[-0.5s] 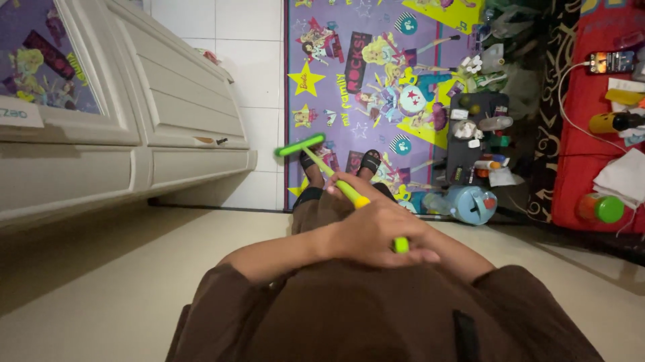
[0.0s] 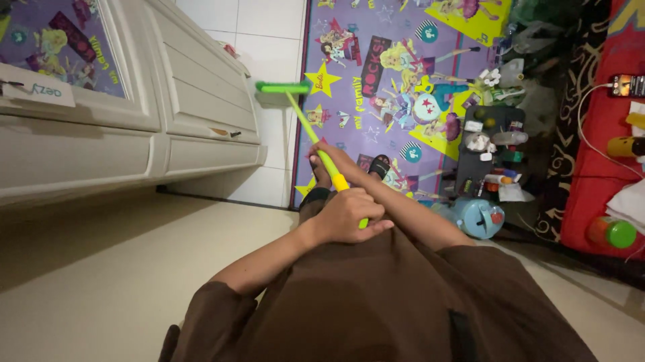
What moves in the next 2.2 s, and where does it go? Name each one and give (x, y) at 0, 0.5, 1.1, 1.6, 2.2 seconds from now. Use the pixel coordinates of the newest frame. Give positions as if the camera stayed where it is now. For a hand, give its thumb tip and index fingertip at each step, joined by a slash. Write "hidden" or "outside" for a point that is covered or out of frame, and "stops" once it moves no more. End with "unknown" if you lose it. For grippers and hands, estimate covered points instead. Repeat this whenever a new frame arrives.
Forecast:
green and yellow broom: (311, 134) (358, 146) (347, 135) (367, 142) (406, 158)
left hand: (390, 229)/(368, 222) (473, 330)/(451, 293) (458, 271)/(444, 252) (459, 334)/(455, 285) (446, 284)/(433, 261)
right hand: (313, 159)/(310, 153) (356, 173)/(356, 177) (355, 163)/(356, 159) (361, 169)/(365, 169) (397, 200)/(402, 171)

